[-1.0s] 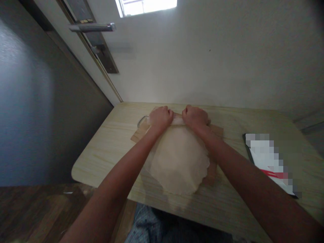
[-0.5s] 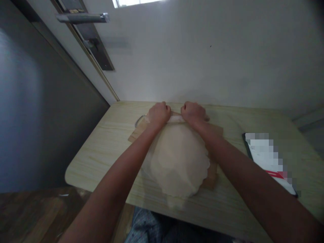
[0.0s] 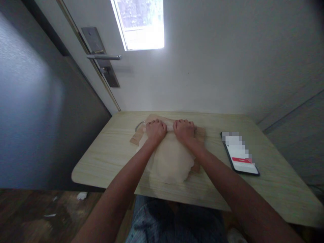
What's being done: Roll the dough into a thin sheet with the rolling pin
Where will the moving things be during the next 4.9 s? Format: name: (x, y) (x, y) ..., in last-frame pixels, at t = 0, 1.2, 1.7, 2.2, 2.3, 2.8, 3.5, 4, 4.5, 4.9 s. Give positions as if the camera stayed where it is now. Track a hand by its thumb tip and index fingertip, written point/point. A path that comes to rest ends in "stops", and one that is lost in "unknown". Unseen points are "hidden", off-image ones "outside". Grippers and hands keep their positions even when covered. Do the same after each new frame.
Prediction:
wooden rolling pin: (171, 128) (170, 123) (170, 121) (169, 122) (170, 122) (169, 127) (171, 129) (172, 125) stops
left hand: (164, 123)/(161, 125) (163, 116)/(161, 119) (162, 110)/(160, 112) (161, 112)/(159, 115) (161, 114)/(159, 115) (163, 124)/(158, 125) (164, 122)/(161, 116) (165, 116)/(162, 119) (164, 112)/(163, 113) (163, 112)/(161, 114)
right hand: (176, 123)/(176, 125) (175, 116)/(175, 118) (174, 111)/(175, 112) (174, 113)/(175, 116) (174, 115)/(175, 118) (173, 126)/(175, 127) (175, 126)/(175, 125) (177, 118)/(178, 121) (177, 114)/(178, 114) (177, 116)/(178, 117)

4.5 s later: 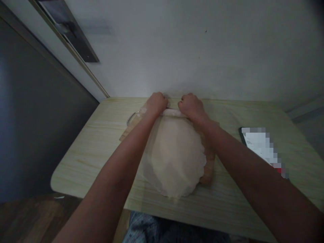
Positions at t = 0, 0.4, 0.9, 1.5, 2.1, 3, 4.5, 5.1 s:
wooden rolling pin: (174, 113) (172, 113) (171, 118) (169, 137) (170, 130) (171, 121) (169, 141) (167, 135)
left hand: (164, 99)/(162, 100) (162, 99)/(160, 101) (161, 108)/(159, 110) (159, 137)/(155, 130) (157, 120)/(157, 114) (158, 106)/(157, 107) (160, 146)/(157, 142) (160, 128)/(155, 131)
right hand: (181, 102)/(182, 102) (181, 104)/(181, 105) (179, 112)/(180, 115) (180, 139)/(176, 131) (181, 123)/(179, 112) (181, 109)/(180, 105) (177, 147)/(177, 137) (171, 133)/(176, 131)

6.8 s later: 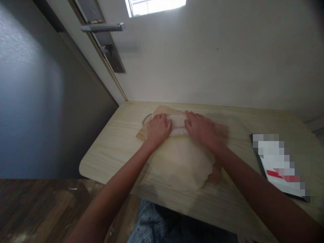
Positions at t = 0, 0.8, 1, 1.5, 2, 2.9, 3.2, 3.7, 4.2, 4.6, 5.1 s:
wooden rolling pin: (179, 132) (178, 126) (177, 127) (179, 131) (179, 133) (179, 122) (179, 121) (179, 122) (176, 129) (176, 131) (178, 124)
left hand: (170, 120)/(166, 119) (167, 110)/(165, 115) (166, 113)/(164, 117) (167, 123)/(165, 124) (168, 125)/(166, 124) (167, 108)/(165, 112) (167, 106)/(165, 109) (167, 109)/(165, 113) (166, 121)/(164, 118) (166, 124)/(162, 123) (167, 115)/(164, 115)
right hand: (187, 120)/(186, 112) (185, 112)/(188, 113) (186, 114)/(188, 115) (188, 122)/(189, 123) (189, 124)/(189, 123) (187, 109)/(188, 109) (187, 108)/(187, 107) (188, 111)/(188, 112) (186, 123)/(187, 124) (186, 128)/(186, 128) (186, 117)/(187, 118)

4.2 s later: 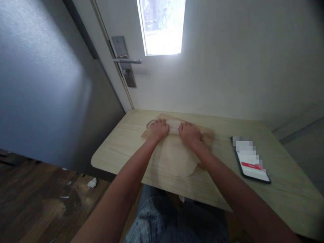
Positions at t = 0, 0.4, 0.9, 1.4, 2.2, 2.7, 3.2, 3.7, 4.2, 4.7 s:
wooden rolling pin: (174, 131) (174, 133) (175, 128) (176, 124) (175, 125) (174, 129) (173, 132) (175, 127) (176, 124) (176, 123)
left hand: (166, 124)/(164, 123) (167, 127)/(163, 126) (167, 120)/(165, 120) (166, 113)/(165, 115) (167, 115)/(165, 117) (166, 123)/(165, 124) (166, 127)/(164, 128) (167, 120)/(166, 122) (168, 114)/(166, 116) (168, 112)/(166, 115)
right hand: (182, 126)/(183, 128) (181, 129)/(182, 131) (182, 122)/(183, 123) (182, 115)/(182, 117) (181, 117)/(182, 120) (180, 124)/(181, 126) (179, 130)/(181, 131) (180, 121)/(181, 122) (180, 115)/(181, 118) (180, 113)/(181, 116)

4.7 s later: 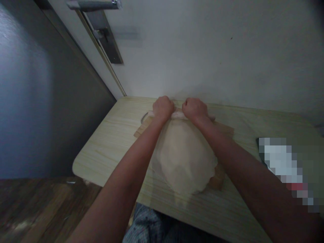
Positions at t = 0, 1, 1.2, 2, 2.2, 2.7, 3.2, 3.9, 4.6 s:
wooden rolling pin: (180, 115) (181, 128) (181, 132) (181, 123) (181, 120) (181, 115) (180, 116) (179, 127) (181, 123)
left hand: (169, 101)/(167, 104) (177, 122)/(172, 119) (177, 126)/(172, 124) (178, 112)/(173, 115) (176, 106)/(173, 111) (177, 99)/(174, 103) (176, 102)/(173, 105) (176, 119)/(172, 119) (177, 112)/(173, 114)
right hand: (186, 103)/(187, 106) (183, 125)/(183, 122) (182, 129)/(183, 123) (183, 114)/(183, 108) (183, 107)/(184, 110) (184, 100)/(183, 105) (184, 104)/(183, 107) (182, 121)/(183, 122) (183, 114)/(184, 116)

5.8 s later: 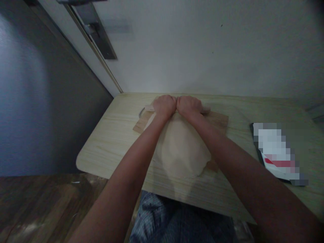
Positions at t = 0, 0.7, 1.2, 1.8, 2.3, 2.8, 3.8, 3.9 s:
wooden rolling pin: (177, 109) (176, 119) (176, 117) (177, 112) (178, 108) (178, 109) (177, 118) (176, 117)
left hand: (172, 97)/(169, 102) (172, 112)/(169, 112) (172, 111)/(169, 109) (173, 101)/(171, 104) (173, 95)/(170, 100) (173, 99)/(170, 103) (172, 111)/(169, 111) (172, 110)/(169, 111)
right hand: (179, 99)/(180, 104) (177, 115)/(179, 115) (178, 113)/(179, 114) (178, 102)/(179, 106) (179, 97)/(180, 101) unknown

